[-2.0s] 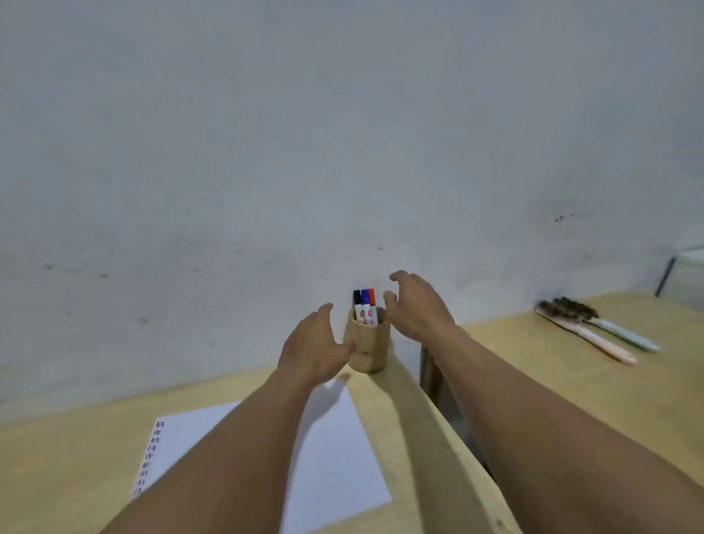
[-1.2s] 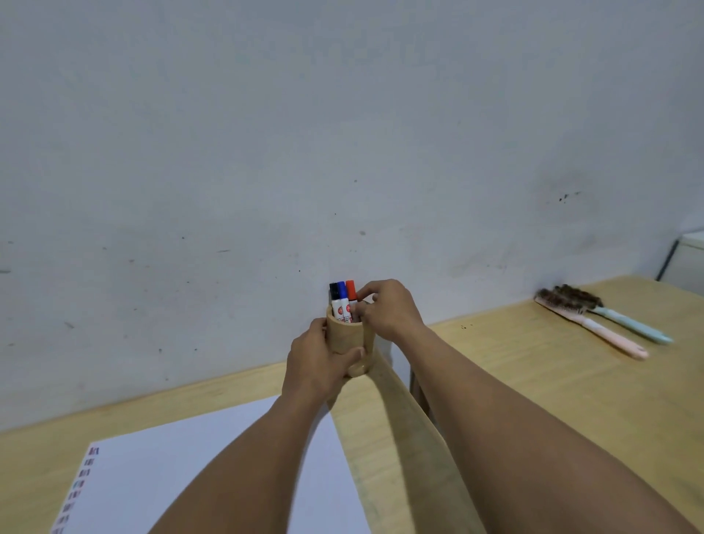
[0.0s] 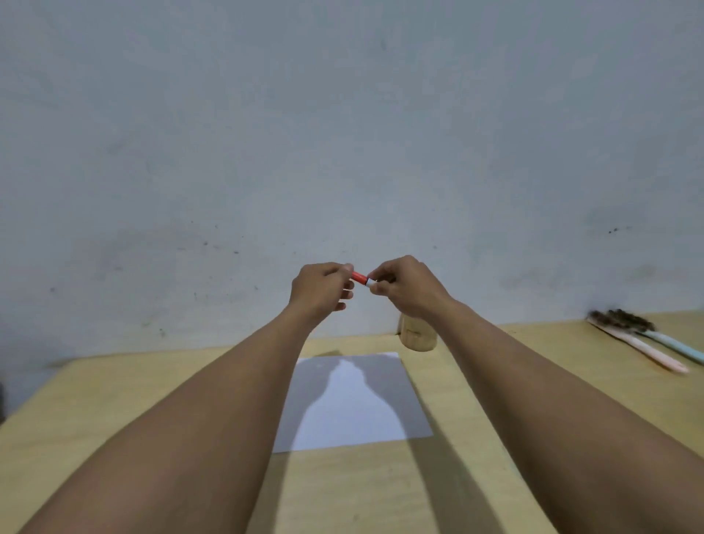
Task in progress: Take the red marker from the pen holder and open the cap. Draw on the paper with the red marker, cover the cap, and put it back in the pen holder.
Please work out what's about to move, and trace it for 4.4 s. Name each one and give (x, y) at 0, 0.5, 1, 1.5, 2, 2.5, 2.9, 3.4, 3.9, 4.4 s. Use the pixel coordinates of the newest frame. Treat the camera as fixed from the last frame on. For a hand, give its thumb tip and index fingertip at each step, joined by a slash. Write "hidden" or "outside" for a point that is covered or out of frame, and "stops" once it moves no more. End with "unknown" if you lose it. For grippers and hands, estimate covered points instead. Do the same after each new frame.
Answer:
red marker: (372, 283) (340, 301) (326, 308) (301, 341) (300, 359) (292, 370) (278, 383) (276, 386) (286, 375) (295, 361)
red marker cap: (359, 277) (313, 299) (283, 332) (256, 360) (233, 385) (231, 391) (231, 391) (231, 391) (231, 391) (232, 368)
left hand: (345, 267)/(354, 274) (304, 297)/(310, 298) (281, 308)/(288, 318) (218, 380)/(229, 375) (235, 396)/(236, 372) (218, 416)/(220, 391) (218, 417)/(219, 390) (218, 418)/(219, 390) (219, 390)/(217, 368) (230, 366)/(237, 367)
right hand: (373, 284)/(368, 283) (348, 299)/(353, 305) (294, 308)/(294, 313) (278, 346)/(278, 347) (279, 367)/(278, 370) (274, 383)/(273, 388) (257, 400)/(264, 411) (254, 406)/(265, 418) (263, 388)/(268, 389) (280, 362)/(278, 367)

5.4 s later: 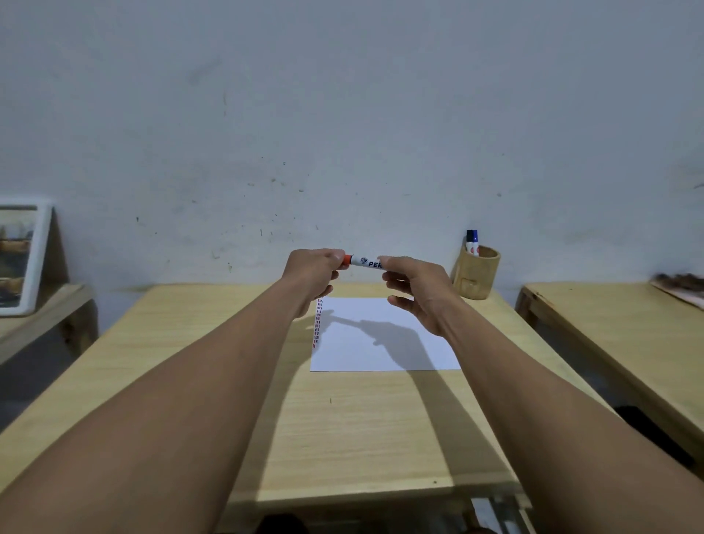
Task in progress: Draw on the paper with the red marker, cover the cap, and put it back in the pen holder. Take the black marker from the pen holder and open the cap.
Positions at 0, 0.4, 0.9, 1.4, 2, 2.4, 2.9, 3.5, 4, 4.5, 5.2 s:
red marker: (372, 263) (384, 270) (467, 239) (472, 230) (467, 238) hidden hidden hidden hidden hidden (463, 249)
red marker cap: (345, 261) (367, 239) (471, 210) (476, 209) (468, 234) hidden hidden hidden hidden hidden (462, 237)
black marker: (470, 247) (470, 247) (470, 247) (470, 247) (470, 247) (470, 247) (454, 245) (455, 237) (449, 199) (416, 207) (402, 197)
black marker cap: (470, 236) (470, 236) (470, 236) (470, 236) (470, 236) (470, 236) (454, 236) (455, 229) (445, 184) (406, 198) (357, 191)
left hand: (337, 256)/(346, 258) (363, 231)/(365, 219) (439, 258)/(421, 245) (466, 276)/(448, 262) (457, 285)/(454, 271) (455, 284)/(453, 271) (452, 284)/(453, 270) (452, 282)/(451, 269) (410, 211)/(415, 206) (400, 188)/(404, 193) (351, 187)/(354, 190)
right hand: (382, 263)/(376, 266) (385, 273)/(383, 275) (462, 242)/(461, 244) (470, 235)/(471, 233) (459, 249)/(465, 253) (460, 249)/(470, 248) (459, 250)/(469, 247) (458, 239)/(467, 244) (449, 190)/(457, 190) (414, 212)/(419, 209) (376, 190)/(376, 191)

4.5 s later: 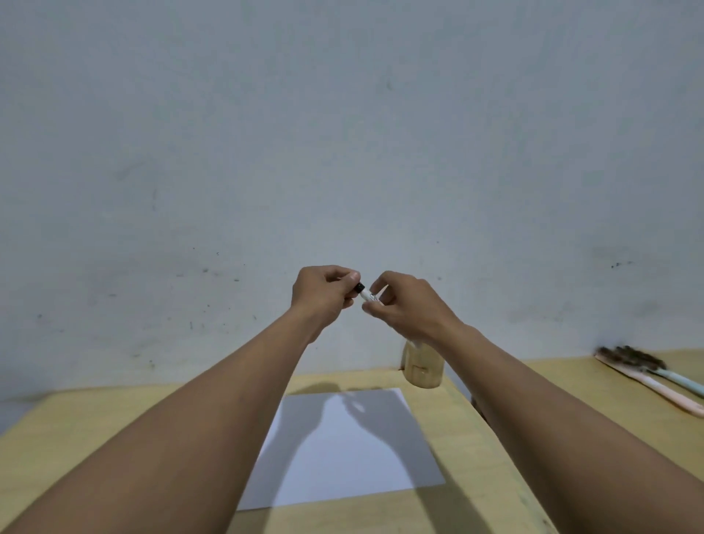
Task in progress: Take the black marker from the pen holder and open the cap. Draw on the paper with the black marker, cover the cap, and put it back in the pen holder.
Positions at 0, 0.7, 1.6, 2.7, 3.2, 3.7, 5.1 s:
black marker: (370, 296) (353, 289) (303, 352) (275, 422) (273, 422) (297, 398) (337, 350)
black marker cap: (359, 287) (304, 284) (218, 414) (223, 432) (223, 432) hidden (298, 352)
left hand: (353, 277)/(357, 282) (298, 280)/(302, 282) (216, 410)/(221, 412) (210, 453)/(216, 450) (211, 452)/(218, 441) (231, 421)/(237, 407) (293, 342)/(297, 349)
right hand: (366, 302)/(373, 299) (323, 284)/(323, 285) (269, 365)/(266, 367) (247, 444)/(252, 460) (246, 446)/(252, 460) (261, 404)/(268, 412) (344, 343)/(332, 349)

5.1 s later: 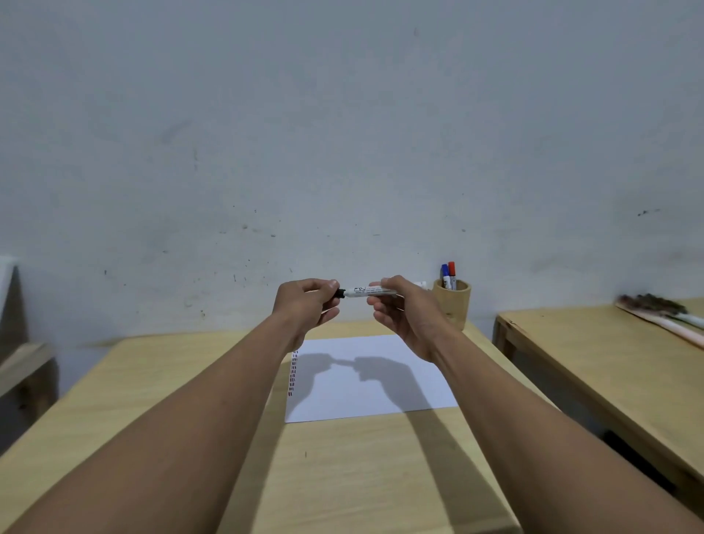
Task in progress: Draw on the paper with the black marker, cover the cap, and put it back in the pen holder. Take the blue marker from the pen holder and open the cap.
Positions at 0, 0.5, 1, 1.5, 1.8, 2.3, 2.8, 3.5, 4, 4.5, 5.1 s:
black marker: (374, 291) (387, 290) (428, 278) (472, 254) (454, 265) (455, 274) (455, 282) stops
black marker cap: (339, 293) (350, 285) (403, 255) (477, 230) (453, 247) (457, 258) (462, 268) stops
blue marker: (447, 281) (447, 281) (447, 281) (447, 281) (447, 281) (447, 281) (446, 276) (438, 250) (391, 251) (387, 246) (335, 297)
blue marker cap: (444, 270) (444, 270) (444, 270) (444, 270) (444, 270) (444, 270) (444, 270) (429, 225) (377, 247) (345, 249) (267, 337)
left hand: (334, 284)/(338, 291) (346, 276)/(350, 281) (384, 250)/(393, 250) (456, 304)/(425, 284) (456, 310)/(442, 296) (457, 310)/(439, 294) (448, 314)/(438, 295) (398, 263)/(397, 256) (374, 244)/(379, 246) (337, 242)/(343, 251) (271, 344)/(269, 340)
right hand: (381, 282)/(370, 288) (389, 283)/(395, 291) (433, 282)/(429, 285) (471, 257)/(472, 254) (456, 270)/(458, 274) (458, 280)/(460, 274) (452, 278)/(456, 279) (432, 232)/(436, 239) (394, 250)/(406, 251) (358, 241)/(353, 250) (310, 308)/(305, 312)

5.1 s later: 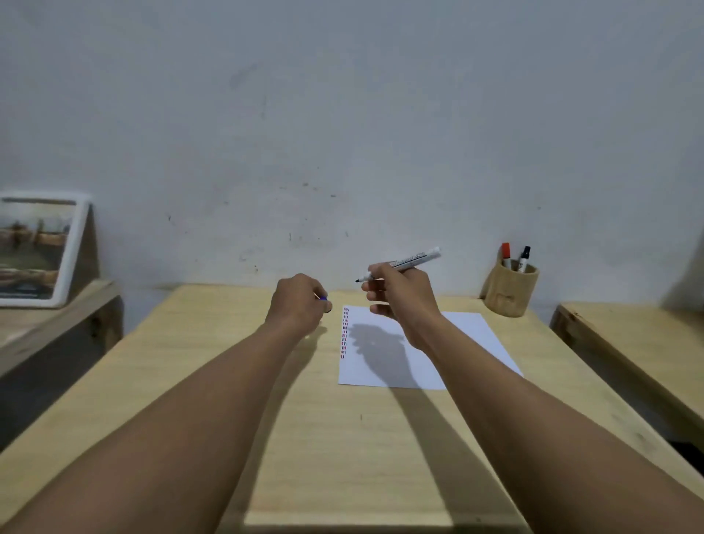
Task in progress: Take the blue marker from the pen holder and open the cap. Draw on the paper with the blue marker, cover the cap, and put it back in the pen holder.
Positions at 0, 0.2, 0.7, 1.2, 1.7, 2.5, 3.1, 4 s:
blue marker: (400, 264) (388, 292) (377, 323) (374, 326) (386, 320) (399, 302) (434, 265) (444, 252)
blue marker cap: (323, 298) (326, 317) (334, 330) (334, 330) (334, 330) (331, 308) (383, 266) (411, 243)
left hand: (327, 305)/(325, 301) (327, 326)/(329, 317) (314, 334)/(310, 334) (318, 343)/(316, 321) (317, 341)/(316, 323) (325, 312)/(335, 308) (378, 260)/(383, 257) (402, 241)/(406, 236)
right hand: (374, 273)/(368, 277) (357, 302)/(357, 312) (353, 336)/(362, 351) (350, 339)/(358, 353) (360, 333)/(363, 347) (383, 304)/(380, 311) (423, 265)/(418, 269) (456, 249)/(443, 253)

